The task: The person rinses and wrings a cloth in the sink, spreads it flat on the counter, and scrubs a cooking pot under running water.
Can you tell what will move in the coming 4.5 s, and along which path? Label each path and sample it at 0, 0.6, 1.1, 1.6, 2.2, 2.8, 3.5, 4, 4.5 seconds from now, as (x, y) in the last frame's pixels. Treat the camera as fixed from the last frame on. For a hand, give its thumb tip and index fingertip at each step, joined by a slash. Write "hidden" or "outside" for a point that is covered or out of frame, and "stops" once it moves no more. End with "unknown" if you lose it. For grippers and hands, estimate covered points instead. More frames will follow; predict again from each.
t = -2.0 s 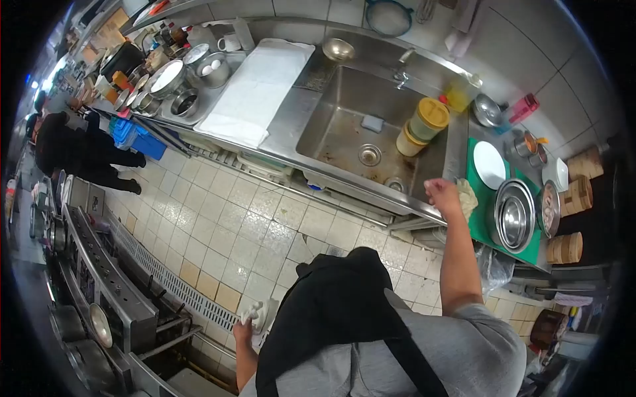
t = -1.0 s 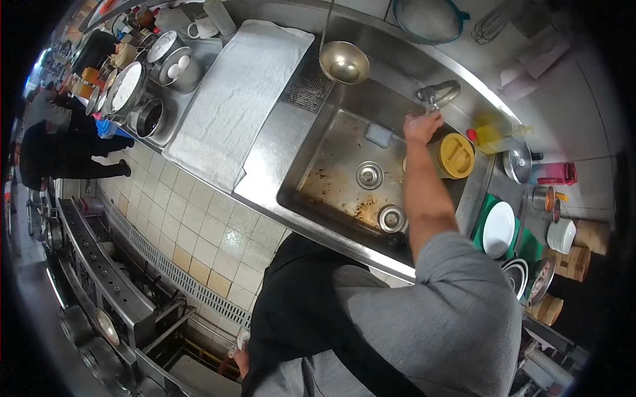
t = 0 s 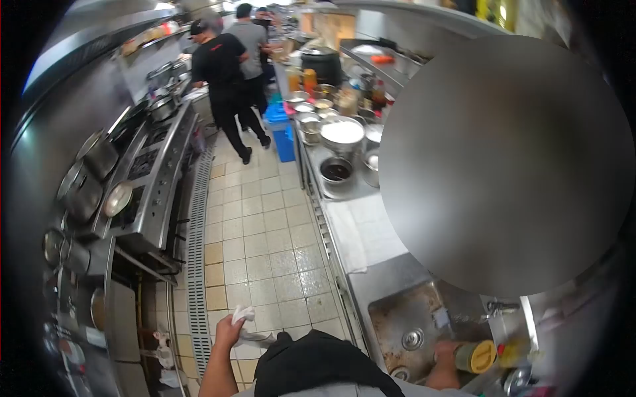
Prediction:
white cloth with red print: (248, 326) (273, 298) (263, 285) (273, 264) (265, 265) (257, 277) (308, 220) (319, 222) (344, 236)
left hand: (243, 320)/(239, 320) (263, 301)/(266, 303) (254, 285)/(259, 282) (269, 265)/(273, 257) (259, 254)/(267, 251) (244, 237)/(251, 239) (296, 122)/(303, 128) (324, 136)/(333, 138) (333, 185)/(350, 182)
right hand: (438, 351)/(441, 346) (295, 310)/(297, 284) (266, 281)/(268, 276) (270, 258)/(278, 261) (281, 265)/(280, 271) (303, 328)/(306, 318) (423, 311)/(437, 299) (413, 281)/(419, 276) (445, 266)/(447, 258)

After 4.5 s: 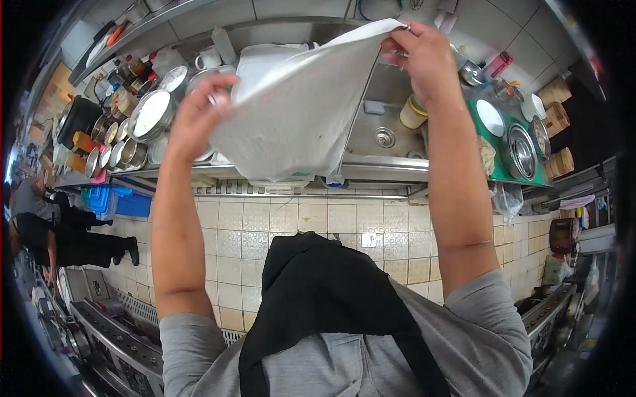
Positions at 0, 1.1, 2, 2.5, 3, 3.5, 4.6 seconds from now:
white cloth with red print: (298, 114) (385, 87) (398, 99) (402, 101) (400, 73) (412, 81) (392, 94)
left hand: (229, 103)/(234, 85) (370, 60)/(380, 68) (383, 60)/(385, 68) (397, 66)/(398, 72) (399, 55)/(398, 62) (409, 60)/(408, 64) (376, 107)/(364, 106)
right hand: (392, 31)/(382, 29) (399, 70)/(404, 68) (405, 63)/(401, 67) (403, 57)/(401, 65) (404, 55)/(401, 61) (411, 56)/(404, 66) (413, 66)/(412, 74)

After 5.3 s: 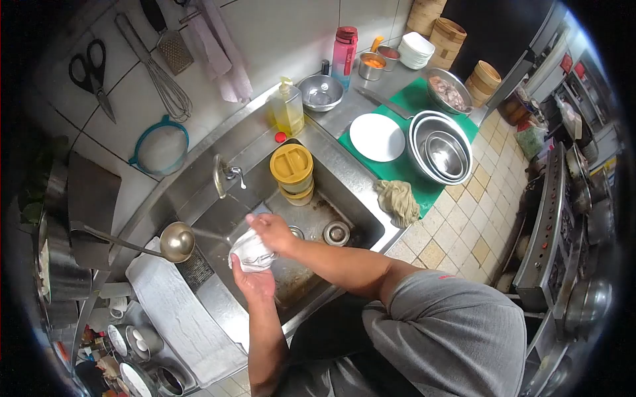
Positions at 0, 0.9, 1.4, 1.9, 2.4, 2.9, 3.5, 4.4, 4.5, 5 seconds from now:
white cloth with red print: (252, 250) (283, 255) (310, 272) (321, 338) outside outside outside outside outside outside
left hand: (235, 255)/(244, 238) (271, 232)/(276, 238) (300, 252)/(300, 256) (309, 345)/(290, 332) outside outside outside outside outside outside
right hand: (249, 218)/(251, 230) (284, 277)/(282, 270) (307, 288)/(307, 280) (305, 332)/(295, 329) outside outside outside outside outside outside/(274, 396)

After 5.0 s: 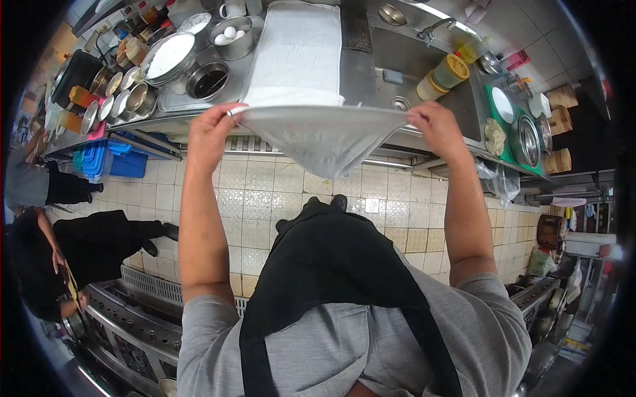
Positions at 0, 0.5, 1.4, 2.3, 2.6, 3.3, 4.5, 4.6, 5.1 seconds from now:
white cloth with red print: (326, 135) (333, 107) (350, 38) (331, 57) (333, 57) (337, 73) (340, 58) (337, 64) (337, 64)
left hand: (238, 115)/(243, 107) (250, 76)/(254, 72) outside outside outside (321, 10)/(314, 5) (334, 79)/(318, 65) (327, 83)/(311, 69) (299, 113)/(287, 109)
right hand: (413, 119)/(412, 115) (430, 92)/(429, 87) (449, 21)/(446, 14) (370, 23)/(373, 15) (366, 18)/(371, 10) (362, 10)/(359, 8) (352, 48)/(359, 32) (369, 59)/(377, 46) (385, 119)/(391, 121)

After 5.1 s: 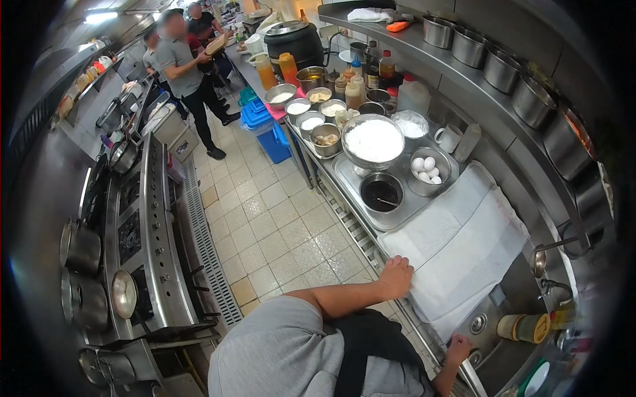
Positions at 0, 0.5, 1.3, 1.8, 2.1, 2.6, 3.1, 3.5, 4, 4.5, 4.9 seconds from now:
left hand: (410, 286)/(408, 273) (411, 278)/(411, 277) (406, 277)/(406, 273) (448, 281)/(450, 265) unknown
right hand: (453, 335)/(456, 339) (461, 337)/(461, 339) (456, 343)/(458, 343) (435, 334)/(441, 329) (460, 343)/(467, 338) (505, 366)/(507, 364) (495, 388)/(496, 386) (522, 361)/(518, 361) (540, 309)/(546, 306) (508, 355)/(513, 350) outside

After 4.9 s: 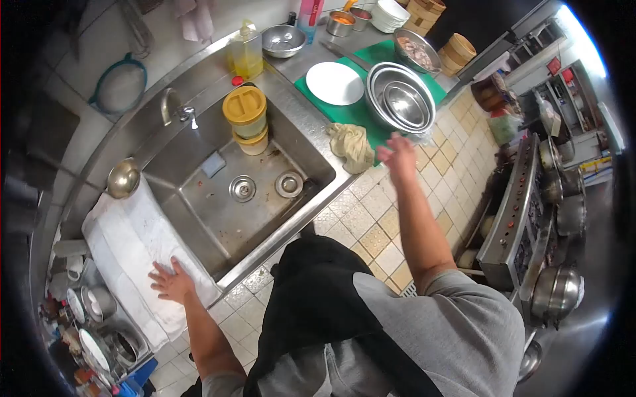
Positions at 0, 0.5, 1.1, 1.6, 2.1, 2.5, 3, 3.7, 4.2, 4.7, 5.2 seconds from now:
stack of steel mixing bowls: (400, 98) (400, 99) (224, 230) (102, 252) (92, 237) hidden hidden hidden hidden hidden hidden
left hand: (173, 260)/(154, 264) (216, 239)/(188, 238) (238, 268)/(232, 257) (116, 278)/(118, 270) (124, 241)/(126, 238) (347, 191)/(340, 180) (407, 183)/(406, 178) (481, 221)/(480, 221) (479, 282)/(476, 281) (483, 349)/(481, 350) (487, 391)/(486, 390)
right hand: (395, 135)/(397, 137) (412, 127)/(407, 127) (274, 219)/(267, 213) (244, 229)/(244, 227) (385, 308)/(384, 307) (416, 271)/(416, 274) (413, 299)/(409, 305) (391, 323)/(383, 324) (410, 341)/(406, 340) (367, 323)/(364, 321) (356, 386)/(353, 384)

